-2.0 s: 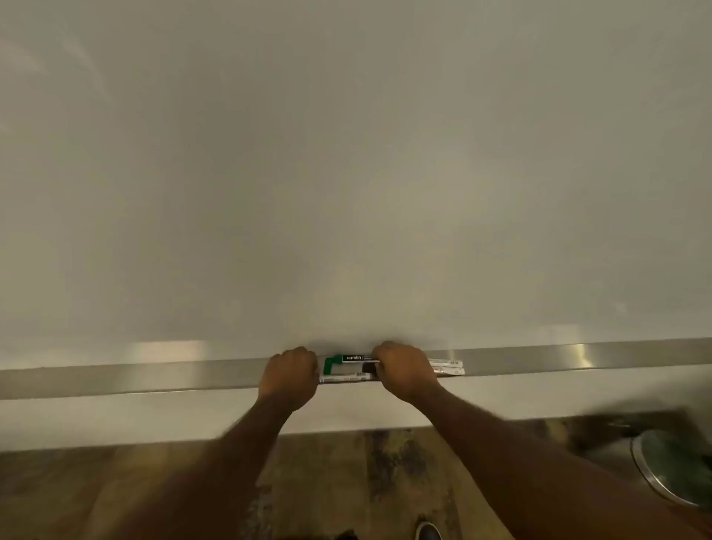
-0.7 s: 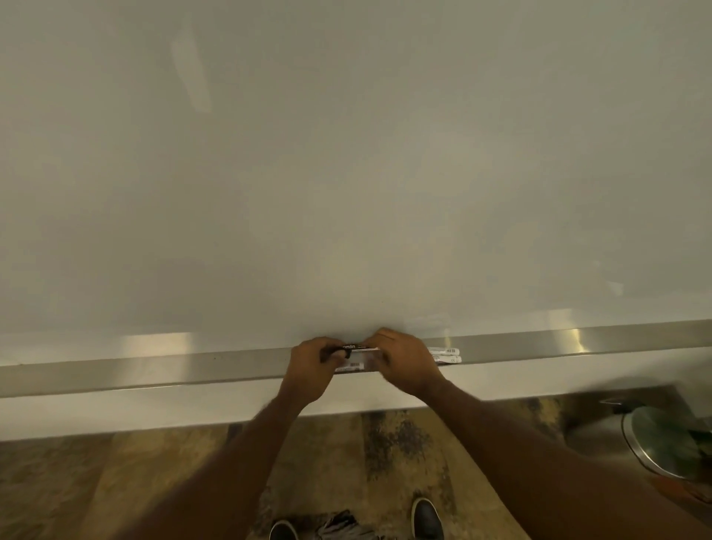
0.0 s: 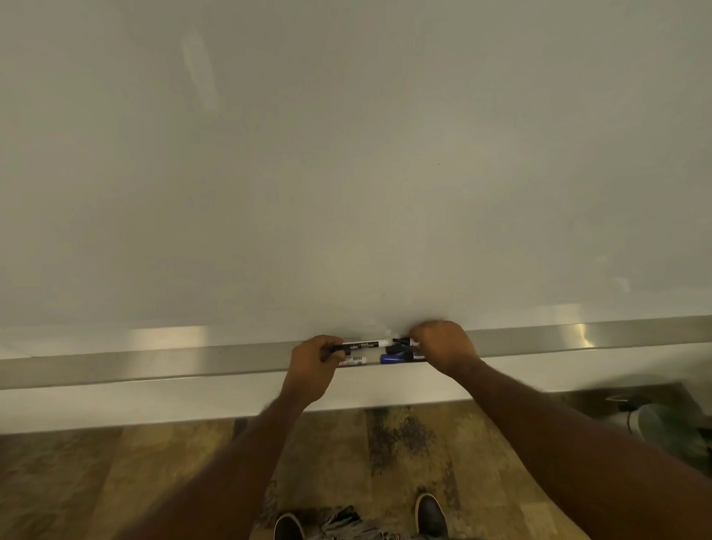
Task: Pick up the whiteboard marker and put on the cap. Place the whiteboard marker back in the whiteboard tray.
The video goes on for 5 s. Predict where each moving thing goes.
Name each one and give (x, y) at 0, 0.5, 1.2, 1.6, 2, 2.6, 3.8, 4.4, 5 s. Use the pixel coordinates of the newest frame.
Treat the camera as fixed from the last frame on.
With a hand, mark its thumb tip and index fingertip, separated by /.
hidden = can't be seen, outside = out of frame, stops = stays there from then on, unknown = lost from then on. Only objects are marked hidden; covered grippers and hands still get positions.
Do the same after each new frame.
white marker with black tip: (408, 342) (394, 345) (382, 346) (382, 344) (424, 344) (428, 346) hidden hidden hidden
black marker cap: (333, 350) (344, 341) (358, 344) (360, 344) (407, 339) stops
left hand: (339, 352)/(340, 343) (342, 345)/(342, 335) (348, 347)/(348, 335) (350, 348)/(353, 335) (324, 343)/(326, 335) (323, 352)/(326, 341) (347, 341)/(351, 338) (338, 347)/(345, 345) (338, 343)/(345, 340)
right hand: (418, 343)/(414, 339) (396, 349)/(389, 342) (373, 347)/(368, 342) (371, 346)/(369, 347) (423, 346)/(420, 343) (399, 347)/(398, 346) (417, 345)/(412, 343) (410, 364)/(410, 351) (406, 345)/(406, 340)

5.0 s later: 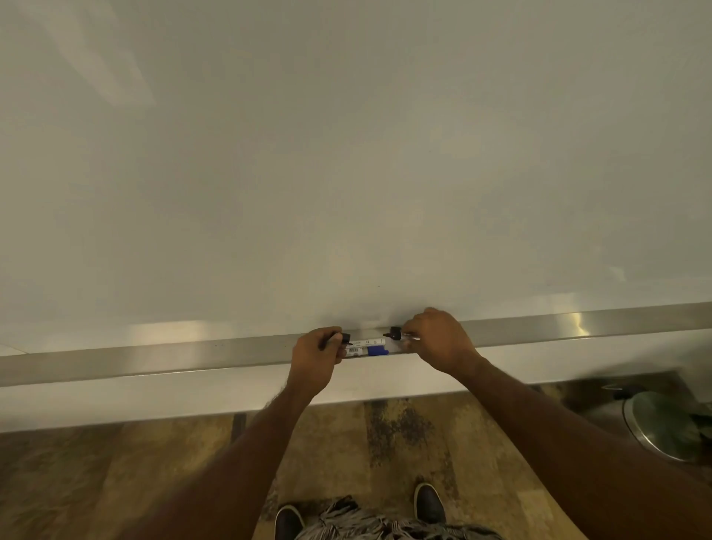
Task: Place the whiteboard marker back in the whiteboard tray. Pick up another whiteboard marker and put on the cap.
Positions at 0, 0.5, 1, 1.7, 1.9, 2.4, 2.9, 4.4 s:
white marker with black tip: (411, 336) (389, 339) (390, 344) (423, 345) (418, 347) (430, 341) stops
green whiteboard marker: (363, 342) (363, 342) (363, 342) (363, 342) (363, 342) (363, 342) (330, 336) (347, 330)
black marker cap: (342, 338) (354, 338) (369, 341) (403, 344) (401, 347) hidden hidden hidden
left hand: (333, 335)/(340, 332) (346, 334)/(352, 331) (355, 338)/(367, 337) (311, 343)/(315, 344) (304, 350)/(308, 352) (303, 344)/(308, 341) (316, 345)/(319, 340) (322, 321)/(334, 320)
right hand: (401, 336)/(401, 332) (381, 338)/(379, 332) (377, 343)/(379, 351) (417, 346)/(415, 341) (416, 343)/(413, 338) (381, 334)/(380, 334) (358, 343)/(347, 338) (349, 326)/(346, 324)

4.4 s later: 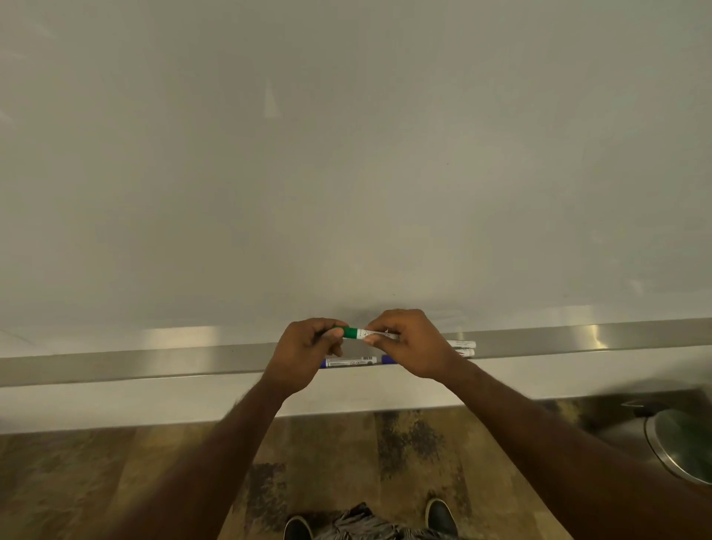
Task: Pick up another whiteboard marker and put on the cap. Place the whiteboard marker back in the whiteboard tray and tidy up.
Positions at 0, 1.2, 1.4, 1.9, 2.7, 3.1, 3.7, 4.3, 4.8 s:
green whiteboard marker: (370, 334) (347, 342) (350, 351) stops
blue whiteboard marker: (355, 362) (355, 362) (355, 362) (355, 362) (355, 362) (345, 356) (362, 354) (367, 337) (362, 342)
green marker cap: (349, 332) (328, 348) (330, 354) stops
blue marker cap: hidden hidden hidden hidden (309, 355) (304, 353) (317, 348) (341, 340) (334, 345)
left hand: (337, 329)/(349, 328) (322, 367)/(321, 364) (333, 374)/(334, 369) (347, 390)/(351, 384) (301, 352)/(307, 354) (297, 348)/(306, 350) (308, 342)/(319, 345) (328, 338)/(340, 337) (325, 344)/(330, 340)
right hand: (365, 334)/(361, 332) (380, 343)/(372, 342) (396, 353)/(393, 352) (391, 363)/(390, 354) (358, 353)/(354, 355) (362, 352)/(358, 348) (377, 357)/(372, 353) (387, 332)/(385, 330) (386, 342)/(382, 337)

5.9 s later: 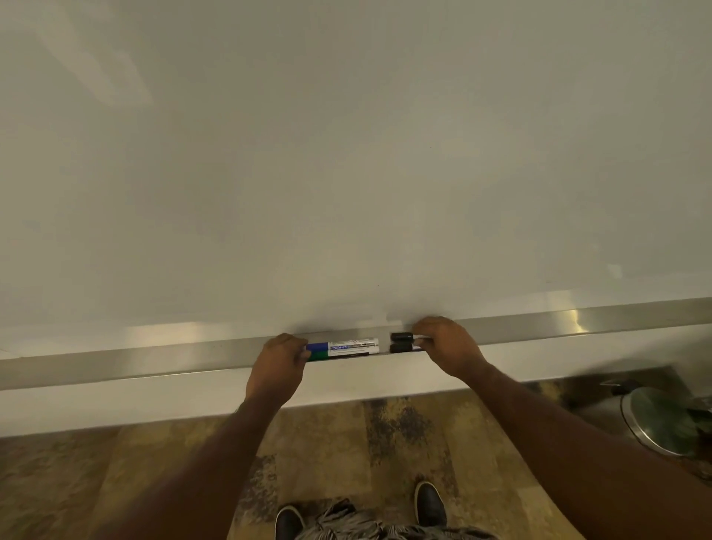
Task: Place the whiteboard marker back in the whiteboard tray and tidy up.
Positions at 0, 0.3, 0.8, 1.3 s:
black marker cap: (402, 336) (385, 341) stops
right hand: (416, 340)/(413, 332) (404, 341)/(399, 335) (442, 337)/(433, 327) (457, 343)/(446, 324)

